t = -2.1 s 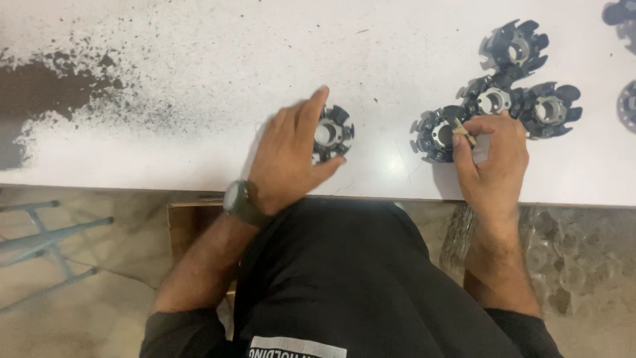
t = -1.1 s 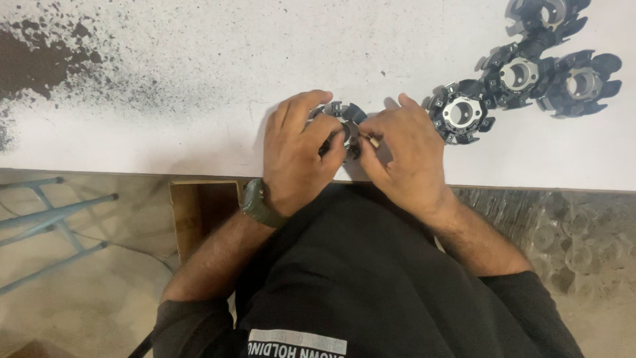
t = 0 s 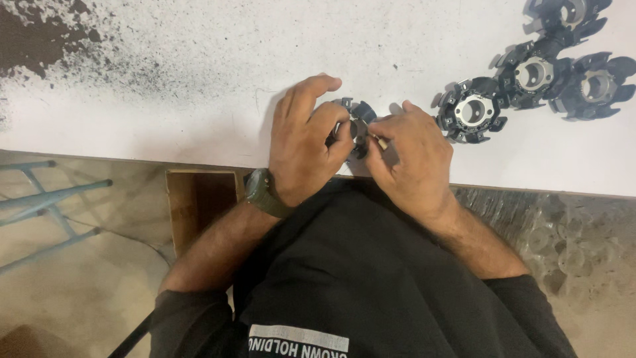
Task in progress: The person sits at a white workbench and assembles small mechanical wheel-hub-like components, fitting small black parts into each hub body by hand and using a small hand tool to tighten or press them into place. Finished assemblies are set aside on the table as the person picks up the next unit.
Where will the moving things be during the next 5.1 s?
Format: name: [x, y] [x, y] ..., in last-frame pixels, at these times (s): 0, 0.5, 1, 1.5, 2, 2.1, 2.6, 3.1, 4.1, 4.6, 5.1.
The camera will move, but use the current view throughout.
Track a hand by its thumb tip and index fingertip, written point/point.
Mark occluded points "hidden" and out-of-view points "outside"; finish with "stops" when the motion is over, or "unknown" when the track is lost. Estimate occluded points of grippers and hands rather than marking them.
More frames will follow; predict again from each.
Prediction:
small blade with taped handle: [379, 141] [381, 143] [375, 144] [373, 143] [383, 132] [384, 131] [383, 127] [378, 143] [375, 145] [428, 129] [442, 105]
black toothed hub with metal center: [349, 128] [348, 129] [348, 128] [348, 128] [344, 131] [344, 131] [342, 132] [351, 136] [350, 135] [402, 131] [417, 108]
left hand: [343, 126]/[341, 120] [350, 129]/[343, 127] [344, 127]/[342, 120] [346, 125]/[341, 120] [343, 124]/[332, 113] [341, 118]/[331, 114] [333, 117]/[335, 112] [340, 120]/[341, 110] [334, 129]/[335, 117] unknown
right hand: [371, 139]/[376, 129] [373, 142]/[379, 133] [368, 142]/[372, 134] [370, 140]/[369, 132] [376, 129]/[382, 119] [375, 127]/[379, 118] [373, 127]/[377, 116] [371, 141]/[374, 134] [366, 136]/[365, 130] [417, 127]/[423, 121] [436, 106]/[445, 96]

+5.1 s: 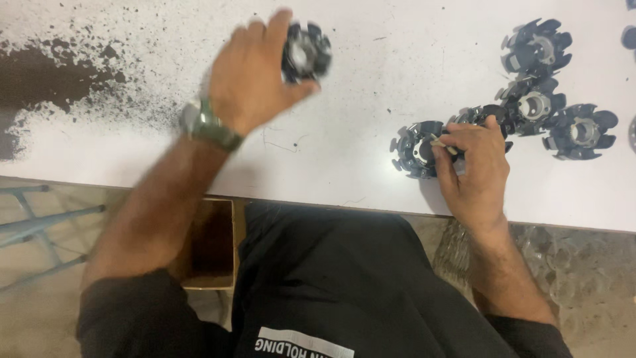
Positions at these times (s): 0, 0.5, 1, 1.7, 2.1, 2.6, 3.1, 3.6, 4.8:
small blade with taped handle: [444, 147] [446, 142] [404, 192] [383, 192] [381, 190] [382, 191] [389, 179] [386, 183] [377, 185]
black toothed hub with metal center: [303, 54] [351, 177] [357, 170] [355, 179] [358, 178] [358, 177] [355, 181] stops
left hand: [307, 92]/[280, 23] [353, 215]/[374, 121] [355, 182]/[352, 163] [353, 185]/[351, 176] [355, 177]/[350, 172] [354, 177]/[350, 171] [350, 169]/[349, 156] [350, 172]/[353, 161] [344, 179]/[342, 172]
right hand: [439, 147]/[447, 140] [442, 146]/[451, 141] [401, 194]/[416, 188] [375, 190]/[381, 181] [376, 188]/[382, 181] [375, 188]/[379, 181] [384, 177]/[389, 172] [380, 180]/[384, 174] [369, 181]/[372, 176]

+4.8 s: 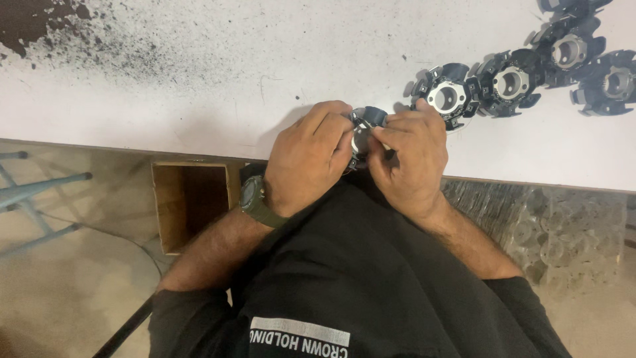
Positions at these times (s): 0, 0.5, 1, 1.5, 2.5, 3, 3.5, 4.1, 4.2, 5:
small blade with taped handle: [382, 143] [396, 77] outside outside outside outside outside outside outside outside
black toothed hub with metal center: [445, 96] [445, 96] [445, 96] [433, 90] [458, 82] outside hidden hidden hidden hidden
black toothed hub with metal center: [509, 83] [509, 83] [509, 83] [545, 107] outside outside outside hidden hidden hidden
black toothed hub with metal center: [566, 52] [566, 52] [566, 52] [566, 52] outside outside outside hidden hidden hidden
black toothed hub with metal center: [613, 85] [613, 85] [613, 85] [613, 85] outside outside outside hidden hidden hidden
black toothed hub with metal center: [572, 4] [572, 4] [572, 4] [572, 4] outside outside outside hidden hidden hidden
black toothed hub with metal center: [361, 137] [367, 135] [407, 132] [439, 80] [469, 71] outside hidden hidden hidden hidden
left hand: [348, 134]/[346, 126] [325, 112]/[309, 82] [424, 160]/[427, 70] [438, 121]/[471, 34] [453, 110]/[498, 29] [621, 86]/outside [609, 97]/outside [287, 116]/[274, 58] [289, 55]/outside [266, 109]/[222, 40]
right hand: [374, 138]/[379, 131] [393, 84]/[402, 74] [536, 98]/[544, 81] [497, 132]/[537, 109] outside [621, 132]/outside outside [426, 31]/[437, 7] outside outside

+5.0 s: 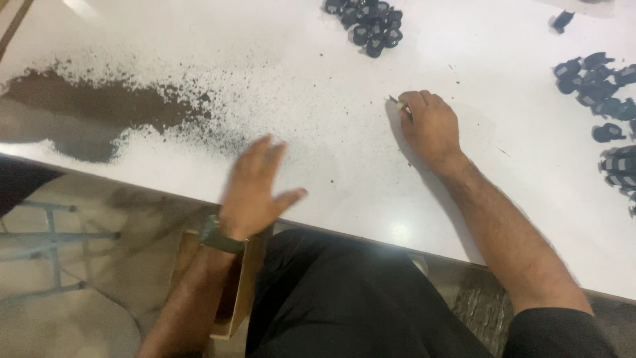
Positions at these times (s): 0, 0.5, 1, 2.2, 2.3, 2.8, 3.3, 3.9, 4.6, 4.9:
small blade with taped handle: [399, 104] [414, 105] [427, 103] [381, 205] [384, 207] [401, 212] [391, 239] [417, 221] [398, 233] [394, 234]
small black bobbin part: hidden hidden [364, 110] [365, 216] [369, 217] [379, 221] [382, 220] [385, 211] stops
small black bobbin part: hidden hidden [358, 94] [367, 163] stops
small black bobbin part: hidden hidden [380, 99] [384, 179] stops
left hand: [306, 193]/[285, 146] [379, 114]/[380, 75] [388, 160]/[382, 97] [366, 228]/[366, 204] [374, 228]/[371, 206] [369, 248]/[364, 231] [370, 231]/[369, 222] [379, 234]/[372, 217] [374, 224]/[374, 216] [371, 224]/[373, 214]
right hand: [402, 111]/[402, 98] [409, 104]/[413, 91] [424, 103]/[432, 90] [367, 237]/[376, 214] [373, 234]/[380, 215] [383, 237]/[394, 221] [390, 243]/[396, 236] [419, 229]/[426, 221] [393, 234]/[399, 227] [389, 234]/[396, 224]

